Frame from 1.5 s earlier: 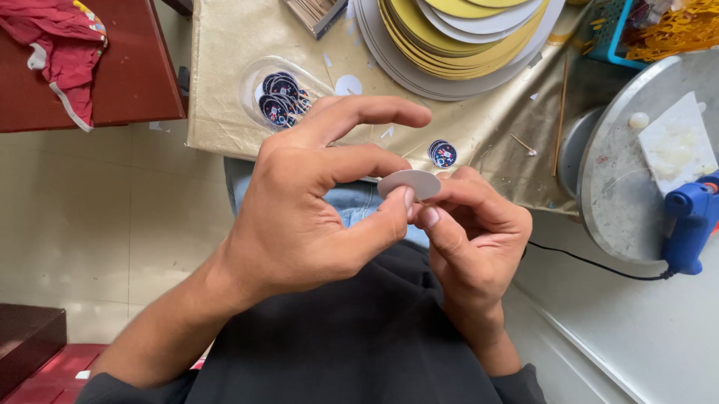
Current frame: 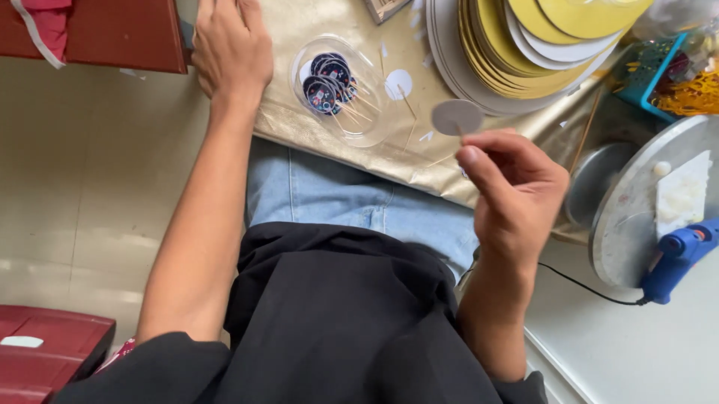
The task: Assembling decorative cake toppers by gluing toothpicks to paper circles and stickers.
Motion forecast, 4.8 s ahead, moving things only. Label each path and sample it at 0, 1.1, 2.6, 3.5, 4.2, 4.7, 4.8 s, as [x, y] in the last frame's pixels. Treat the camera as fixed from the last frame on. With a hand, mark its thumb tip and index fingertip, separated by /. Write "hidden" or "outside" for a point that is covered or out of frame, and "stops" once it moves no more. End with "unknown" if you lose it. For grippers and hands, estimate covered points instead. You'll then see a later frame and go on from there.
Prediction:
white paper circle topper on a toothpick: [457, 118] [433, 95] [522, 185] [530, 195] [537, 172] [509, 141] [502, 144]
left hand: outside/[239, 7] outside [493, 216]/[482, 207] [508, 217]/[495, 207] [517, 199]/[508, 198] [496, 182]/[485, 181] [492, 184]/[482, 186]
right hand: [467, 154]/[474, 144] [435, 127]/[449, 118] [517, 194]/[513, 192] [523, 223]/[537, 214] [532, 235]/[533, 234] [535, 269]/[532, 260] [511, 235]/[505, 219]

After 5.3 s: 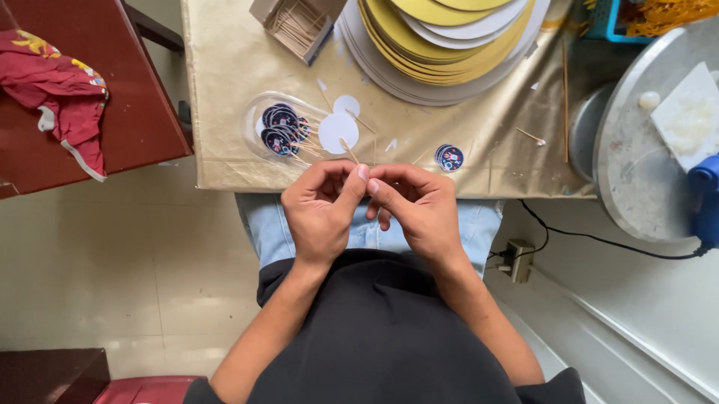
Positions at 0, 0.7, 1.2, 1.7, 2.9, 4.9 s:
white paper circle topper on a toothpick: [338, 134] [365, 99] [354, 96] [347, 92] hidden [382, 71]
left hand: [360, 172]/[360, 173] [191, 84]/[170, 69] [196, 81]/[172, 71] [196, 79]/[175, 69] [202, 68]/[183, 55] unknown
right hand: [374, 184]/[365, 175] [392, 128]/[393, 125] [368, 113]/[373, 112] [358, 112]/[361, 112] [300, 18]/[301, 10] unknown

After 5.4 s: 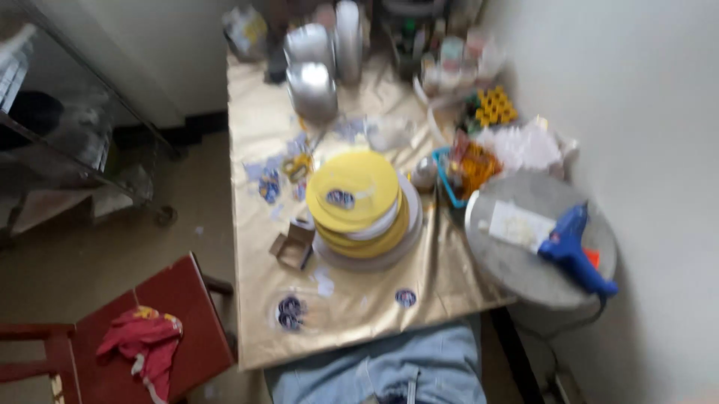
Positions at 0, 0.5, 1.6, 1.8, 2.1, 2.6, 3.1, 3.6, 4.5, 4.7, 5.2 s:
blue hot glue gun: [571, 247] [571, 247] [571, 247] [571, 247] [571, 247] [571, 247] [571, 247] [563, 219] [620, 239] [633, 296] [542, 308]
wooden toothpick: hidden hidden [393, 254] [392, 259] [376, 264] [353, 258] [347, 252] [382, 249] [413, 236] [440, 220] [449, 211]
paper circle with space print and white back: [406, 299] [406, 299] [406, 299] [406, 299] [406, 299] [402, 256] [361, 244] stops

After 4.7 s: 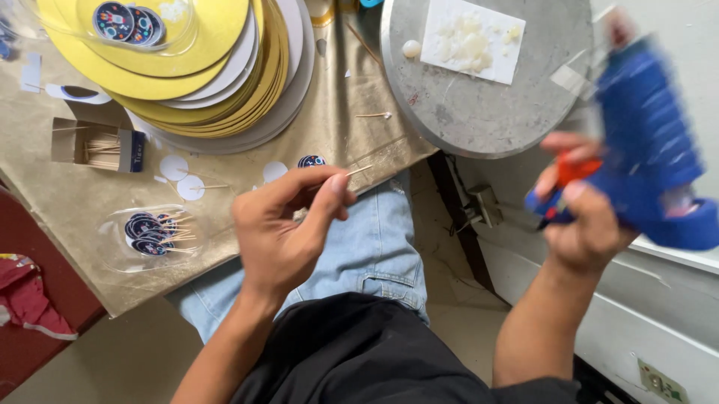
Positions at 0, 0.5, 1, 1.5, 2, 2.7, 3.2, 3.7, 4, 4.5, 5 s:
blue hot glue gun: [643, 157] [560, 189] [599, 260] [629, 264] [625, 252] [555, 240] [536, 241] [527, 243] [527, 247] stops
wooden toothpick: [358, 171] [376, 129] [336, 145] [335, 200] [334, 257] [425, 162] [440, 167] stops
left hand: [338, 178]/[347, 175] [364, 140]/[375, 132] [327, 155]/[322, 141] [311, 192]/[318, 179] [328, 252]/[337, 245] [401, 180]/[401, 178] [422, 186]/[424, 180] [415, 188]/[419, 182] stops
right hand: [578, 184]/[581, 154] [509, 232]/[498, 198] [535, 291]/[539, 237] [555, 293]/[550, 230] [550, 293]/[510, 254] [503, 243]/[502, 235] [499, 242]/[499, 228] [496, 238]/[497, 220] [495, 237]/[499, 220] [498, 236]/[505, 221] [499, 239]/[504, 225]

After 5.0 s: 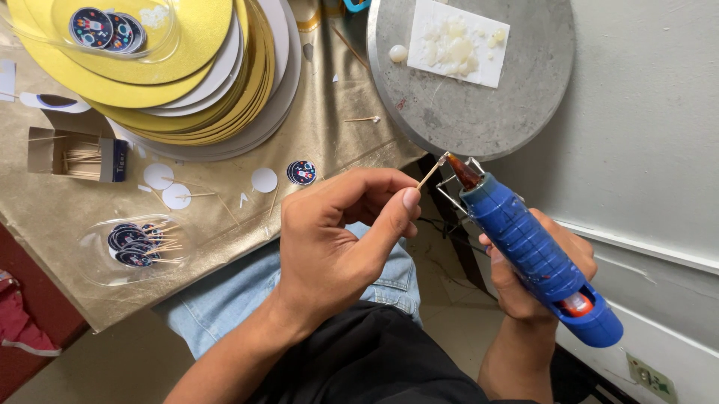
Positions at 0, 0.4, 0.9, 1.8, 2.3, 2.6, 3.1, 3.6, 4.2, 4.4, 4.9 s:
blue hot glue gun: [526, 252] [524, 250] [523, 249] [520, 264] [518, 268] [521, 268] [521, 268] [516, 266] [513, 265] [514, 264] [519, 264]
right hand: [495, 241]/[500, 227] [493, 234]/[499, 222] [493, 235]/[496, 226] [491, 239]/[501, 221] [488, 246]/[495, 232] [489, 254]/[493, 241] [493, 247]/[495, 231] [477, 261]/[489, 244] [476, 258]/[485, 244] [477, 259]/[484, 240] [488, 251]/[491, 231]

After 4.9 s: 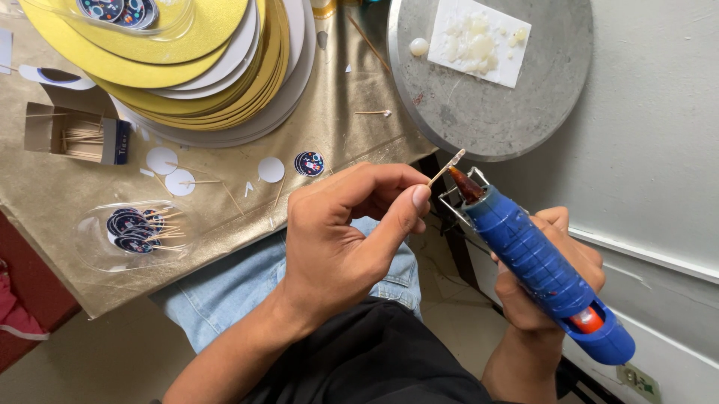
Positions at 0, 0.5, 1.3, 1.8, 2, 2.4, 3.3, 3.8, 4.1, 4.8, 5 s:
blue hot glue gun: [537, 265] [538, 266] [591, 159] [581, 111] [554, 106] [508, 72] [480, 78] stops
wooden toothpick: [446, 167] [446, 168] [366, 151] [294, 164] [273, 175] [255, 197] [318, 174] [350, 194] [374, 184] [388, 177] [387, 181]
paper circle with space print and white back: [271, 169] [271, 169] [271, 169] [271, 169] [271, 169] [271, 169] [271, 169] [271, 169] [271, 169] [258, 166] [253, 171]
left hand: [421, 193]/[425, 182] [422, 195]/[426, 181] [348, 177]/[353, 167] [278, 196]/[286, 182] [258, 204]/[263, 189] [240, 218]/[248, 201] [311, 201]/[319, 191] [341, 212]/[347, 204] [313, 182]/[309, 179] [264, 169]/[249, 159] [246, 168]/[238, 165]
right hand: [503, 250]/[505, 230] [506, 251]/[506, 232] [538, 190]/[547, 133] [540, 146]/[540, 102] [523, 134]/[525, 111] [478, 99]/[531, 95] [446, 156]/[431, 146] [363, 207]/[356, 197] [379, 187]/[367, 172] [392, 191]/[385, 188] [393, 192]/[385, 189]

